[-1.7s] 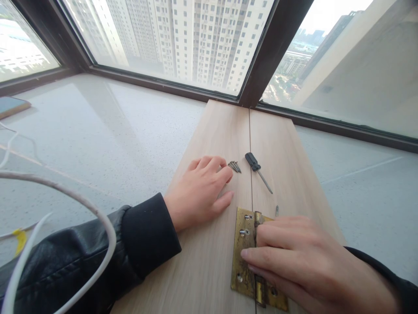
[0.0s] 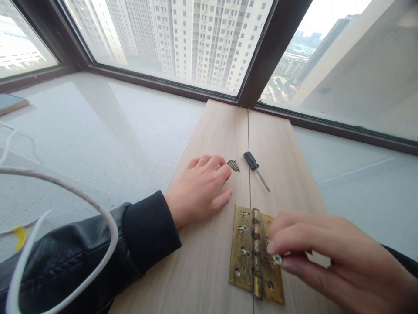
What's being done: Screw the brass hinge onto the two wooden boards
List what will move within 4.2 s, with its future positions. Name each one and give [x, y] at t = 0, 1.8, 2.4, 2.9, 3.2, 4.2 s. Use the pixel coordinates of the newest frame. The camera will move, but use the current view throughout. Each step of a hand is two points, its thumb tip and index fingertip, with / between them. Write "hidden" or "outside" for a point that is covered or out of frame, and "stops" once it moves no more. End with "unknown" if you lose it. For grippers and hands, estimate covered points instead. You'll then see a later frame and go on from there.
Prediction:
silver screw: [277, 260] hidden [236, 270] stops

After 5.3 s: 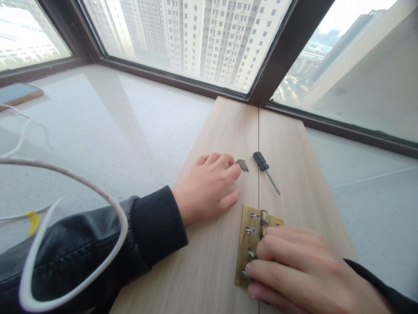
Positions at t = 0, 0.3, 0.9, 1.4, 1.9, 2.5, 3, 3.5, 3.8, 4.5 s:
right hand: [260, 280]/[250, 281] [256, 273]/[252, 284] [252, 288]/[254, 283] [255, 282]/[256, 284] [252, 283]/[252, 281] [258, 278]/[248, 280] [256, 275]/[253, 286] [268, 252]/[250, 255] [266, 254]/[248, 259] [266, 254]/[250, 264]

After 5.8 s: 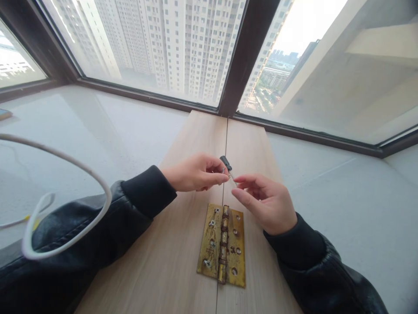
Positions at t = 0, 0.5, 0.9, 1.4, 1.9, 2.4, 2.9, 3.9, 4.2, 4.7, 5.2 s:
bunch of small screws: [223, 173] [223, 177] [205, 167] [209, 174] [203, 178] [203, 182] [202, 183] [203, 180] stops
silver screw: [234, 183] [234, 190] [247, 184] [262, 177] [254, 175] [255, 172] [250, 183] [236, 214] [235, 216] [236, 215] [238, 218]
left hand: [230, 178]/[225, 182] [229, 182]/[224, 187] [211, 173]/[207, 177] [215, 179]/[212, 184] [208, 184]/[206, 188] [207, 187]/[206, 192] [206, 189]/[205, 193] [208, 187]/[207, 190] stops
right hand: [233, 187]/[236, 183] [241, 187]/[245, 192] [243, 197]/[239, 200] [263, 176]/[263, 177] [259, 172]/[257, 169] [258, 170]/[256, 168] [254, 185]/[252, 183] [245, 209]/[242, 216] [242, 220]/[240, 228] [247, 214]/[240, 217] [241, 218]/[237, 211]

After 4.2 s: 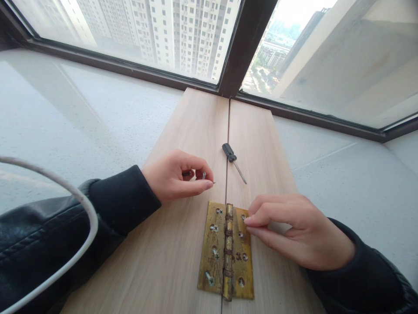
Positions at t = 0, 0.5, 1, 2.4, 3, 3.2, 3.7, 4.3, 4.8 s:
right hand: [253, 223]/[251, 234] [258, 215]/[250, 220] [251, 220]/[245, 211] [250, 219]/[240, 224] [252, 215]/[243, 220] [255, 211]/[244, 215] [258, 220]/[249, 228] [255, 216]/[246, 222] [248, 222]/[245, 213]

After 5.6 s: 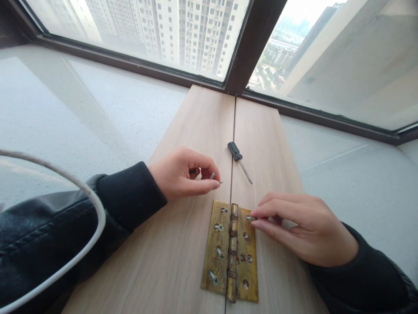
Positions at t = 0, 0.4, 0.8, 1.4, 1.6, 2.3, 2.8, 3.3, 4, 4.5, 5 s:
bunch of small screws: [212, 176] [215, 181] [215, 173] [215, 172] [215, 171] [215, 174] [215, 166] [213, 186] [211, 211] hidden hidden
silver screw: [251, 218] [251, 218] [252, 219] [252, 219] [252, 219] [252, 219] [252, 219] [252, 219] [250, 218] [253, 215] [325, 209]
silver screw: hidden [224, 189] [286, 210] [264, 243] [261, 241] [250, 236] [265, 222] [268, 227] hidden hidden hidden
left hand: [217, 185]/[216, 186] [220, 191]/[216, 187] [220, 184]/[213, 184] [219, 182]/[212, 184] [218, 183]/[212, 184] [219, 182]/[211, 183] [213, 176]/[214, 178] [233, 210]/[219, 205] [233, 217]/[224, 213] [240, 219]/[216, 209] [240, 209]/[215, 205]
right hand: [257, 216]/[254, 220] [226, 198]/[228, 197] [286, 200]/[301, 214] [266, 234]/[260, 246] [259, 238]/[274, 248] [266, 232]/[264, 243] [275, 214]/[267, 224] [257, 211]/[258, 218] [261, 222]/[253, 229] [274, 219]/[268, 231] [300, 191]/[313, 200]

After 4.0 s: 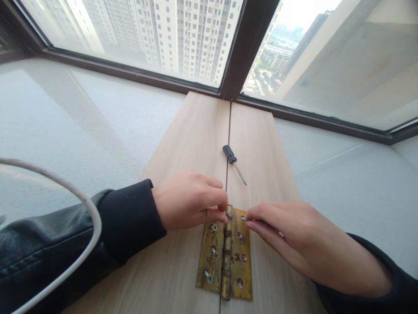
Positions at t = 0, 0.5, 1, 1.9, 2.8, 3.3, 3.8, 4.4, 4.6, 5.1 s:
bunch of small screws: [206, 212] hidden hidden [216, 184] hidden hidden hidden hidden hidden hidden
silver screw: [244, 218] [246, 214] [308, 206] hidden hidden hidden hidden hidden hidden hidden
left hand: [227, 217]/[219, 214] [234, 219]/[211, 210] [234, 209]/[211, 206] [215, 169]/[228, 171] [195, 271]/[190, 288] [201, 270]/[196, 290] [208, 282]/[200, 289] [226, 279]/[203, 283] [235, 267]/[203, 277] [218, 277]/[190, 283]
right hand: [254, 222]/[247, 229] [266, 218]/[260, 229] [285, 189]/[299, 198] [207, 229]/[222, 234] [218, 230]/[218, 242] [244, 204]/[245, 209] [254, 200]/[260, 205] [258, 196]/[263, 200] [260, 185]/[257, 192] [217, 261]/[227, 261]

